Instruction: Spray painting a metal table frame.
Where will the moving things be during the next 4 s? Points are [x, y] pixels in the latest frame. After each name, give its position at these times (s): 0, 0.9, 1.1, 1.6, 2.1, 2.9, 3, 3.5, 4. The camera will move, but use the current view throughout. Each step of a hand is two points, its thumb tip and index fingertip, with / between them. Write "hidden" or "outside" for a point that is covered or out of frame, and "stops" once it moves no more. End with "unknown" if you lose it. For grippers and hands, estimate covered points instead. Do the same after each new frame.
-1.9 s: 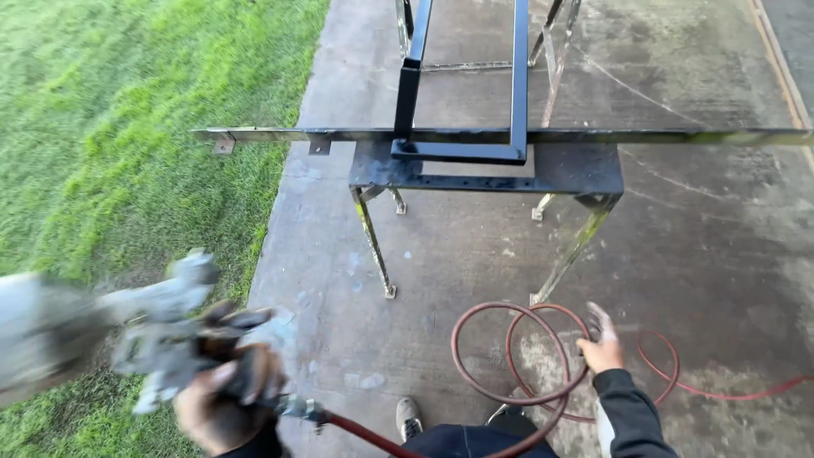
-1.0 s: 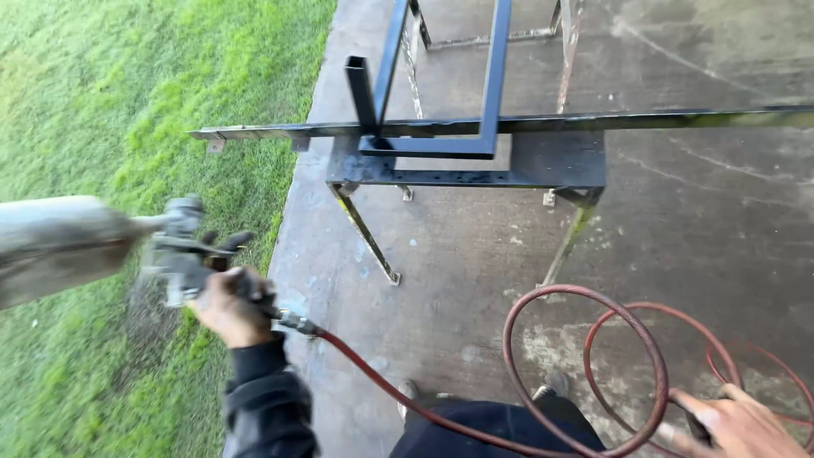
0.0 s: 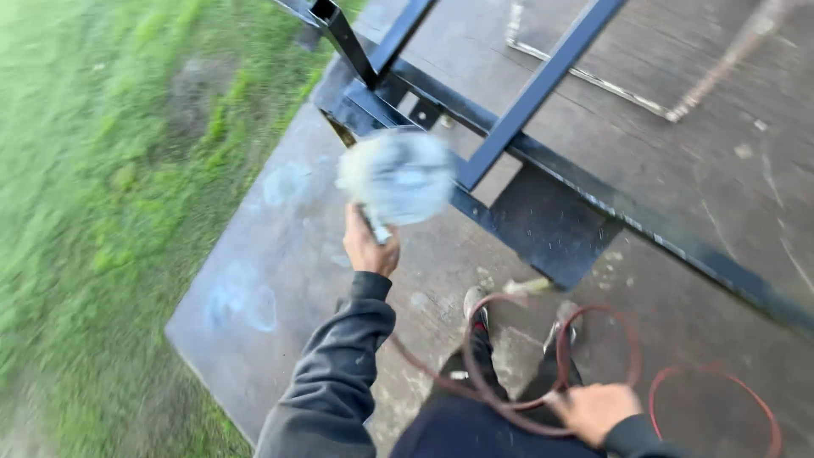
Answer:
paint spray gun with cup: [385, 193] [400, 117] [398, 119] [381, 116] [380, 115] [384, 103] [383, 102] [381, 98] [373, 79]
red air hose: [521, 413] [500, 421] [504, 421] [515, 424] [520, 422] [518, 415] [517, 414] [517, 408] [518, 396]
left hand: [382, 227]/[365, 199] [417, 163]/[387, 153] [414, 166]/[387, 159] [403, 164]/[383, 159] [402, 163]/[384, 159] [406, 157]/[385, 150] [405, 156]/[385, 150] [401, 150]/[383, 146] [388, 137]/[362, 126]
right hand: [553, 401]/[576, 413] [533, 437]/[535, 427] [534, 439]/[538, 427] [546, 433]/[547, 428] [550, 429]/[548, 424] [547, 423]/[547, 416] [546, 423]/[546, 416] [544, 415]/[545, 409] [543, 409]/[547, 395]

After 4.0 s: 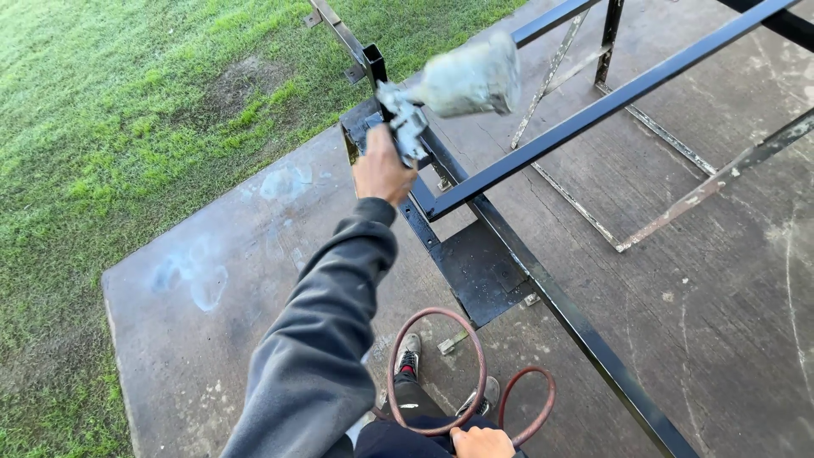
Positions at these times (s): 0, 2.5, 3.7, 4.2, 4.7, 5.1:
paint spray gun with cup: [406, 99] [45, 170] [424, 281] [621, 243] outside outside
red air hose: [435, 431] [366, 409] hidden hidden hidden outside
left hand: [401, 150]/[383, 133] [95, 212]/[83, 177] [419, 374]/[446, 367] [633, 346]/[641, 374] [765, 124]/[764, 126] outside
right hand: [455, 449]/[462, 437] [336, 455]/[372, 451] unknown

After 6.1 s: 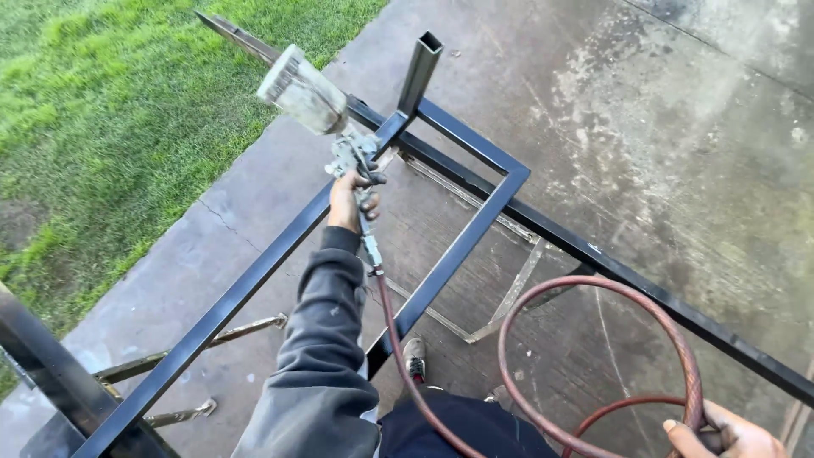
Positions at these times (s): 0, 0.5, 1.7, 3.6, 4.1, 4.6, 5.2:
paint spray gun with cup: [345, 140] [349, 151] [342, 131] [341, 85] [299, 45] [388, 71] [347, 91]
red air hose: [591, 281] [598, 292] [585, 301] hidden hidden [459, 257] [416, 227]
left hand: [356, 181]/[370, 165] [361, 194]/[373, 179] [358, 177]/[363, 168] [360, 141]/[367, 123] [331, 120]/[335, 136] [396, 121]/[373, 111] [343, 129]/[328, 120]
right hand: [680, 431]/[678, 420] [692, 435]/[696, 423] [660, 456]/[661, 443] unknown

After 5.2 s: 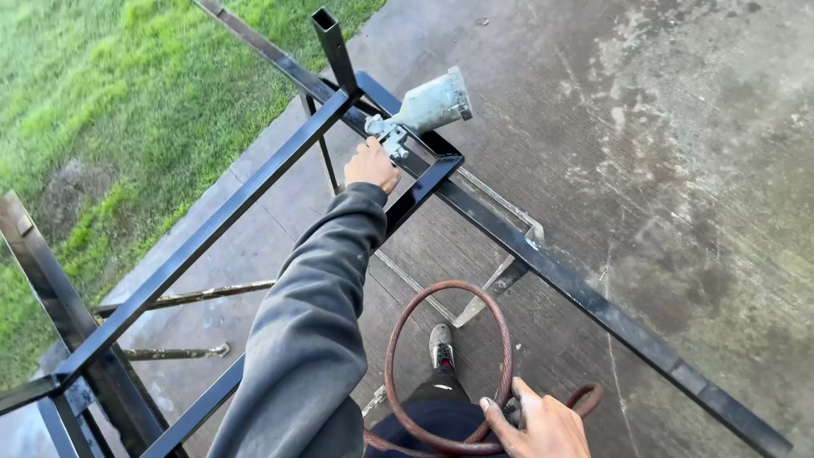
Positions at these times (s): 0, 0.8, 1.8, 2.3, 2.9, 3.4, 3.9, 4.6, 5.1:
paint spray gun with cup: [394, 125] [401, 117] [403, 95] [404, 82] outside [69, 113] [76, 297] [93, 374] [56, 413]
red air hose: [452, 285] [455, 282] [452, 276] [453, 271] [464, 258] [540, 260] [581, 256] [567, 276] hidden
left hand: [387, 165]/[373, 155] [397, 159]/[384, 151] [395, 142]/[383, 131] [394, 126]/[384, 119] [380, 48]/[357, 34] [65, 142]/[105, 105] [168, 315]/[168, 279] [182, 394]/[187, 373] [155, 426]/[166, 409]
right hand: [488, 407]/[507, 398] [490, 403]/[505, 404] [487, 401]/[514, 387] [486, 396]/[505, 384] [496, 397]/[509, 377] [594, 422]/[607, 415] [694, 399]/[700, 402] [693, 410]/[664, 415] unknown

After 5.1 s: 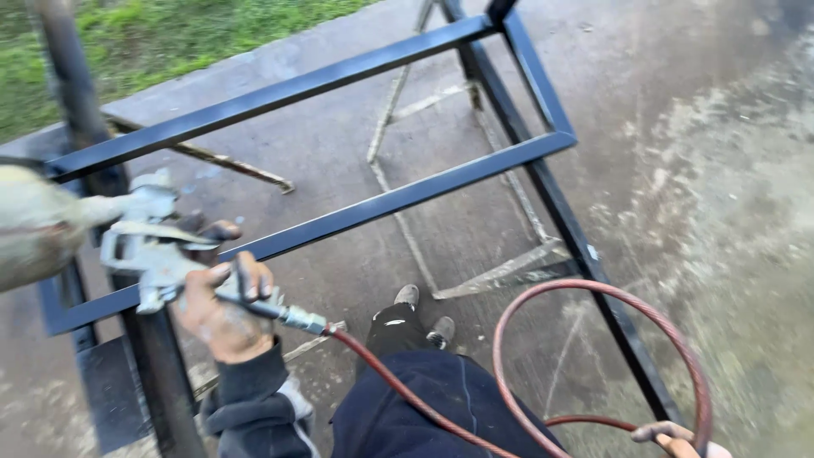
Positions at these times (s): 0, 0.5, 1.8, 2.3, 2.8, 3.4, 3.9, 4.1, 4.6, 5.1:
paint spray gun with cup: [127, 216] outside [79, 212] [97, 210] [94, 210] [95, 207] [98, 199] [96, 196] [97, 189] [107, 179]
red air hose: hidden hidden [249, 294] [235, 293] [234, 290] [234, 293] [228, 293] [227, 292] [224, 290] [221, 288]
left hand: [216, 268]/[230, 256] [46, 263]/[65, 267] [101, 256]/[107, 246] [115, 254]/[109, 247] [114, 253]/[110, 253] [116, 250]/[112, 243] [119, 244]/[117, 241] [120, 241]/[118, 240] [121, 232]/[121, 228] [129, 223]/[126, 222]

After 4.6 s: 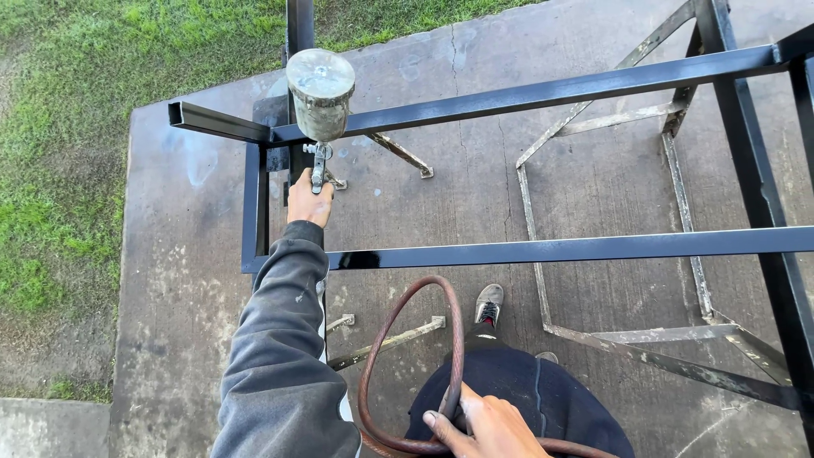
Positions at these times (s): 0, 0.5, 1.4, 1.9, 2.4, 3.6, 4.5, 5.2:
paint spray gun with cup: [320, 141] [331, 134] [353, 129] [378, 123] [400, 115] [431, 98] [456, 77] [475, 70]
red air hose: [430, 280] [428, 277] [430, 275] [441, 272] [454, 267] [470, 260] [489, 249] [507, 246]
left hand: [326, 187]/[324, 183] [336, 180]/[331, 178] [354, 174]/[351, 169] [375, 169]/[373, 163] [394, 160]/[392, 158] [423, 145]/[419, 145] [446, 128]/[444, 127] [465, 119]/[465, 121]
right hand: [436, 420]/[445, 416] [428, 416]/[435, 409] [418, 414]/[429, 410] [422, 409]/[433, 404] [429, 400]/[441, 399] [432, 387]/[444, 390] [442, 374]/[455, 376] [454, 364]/[465, 358]

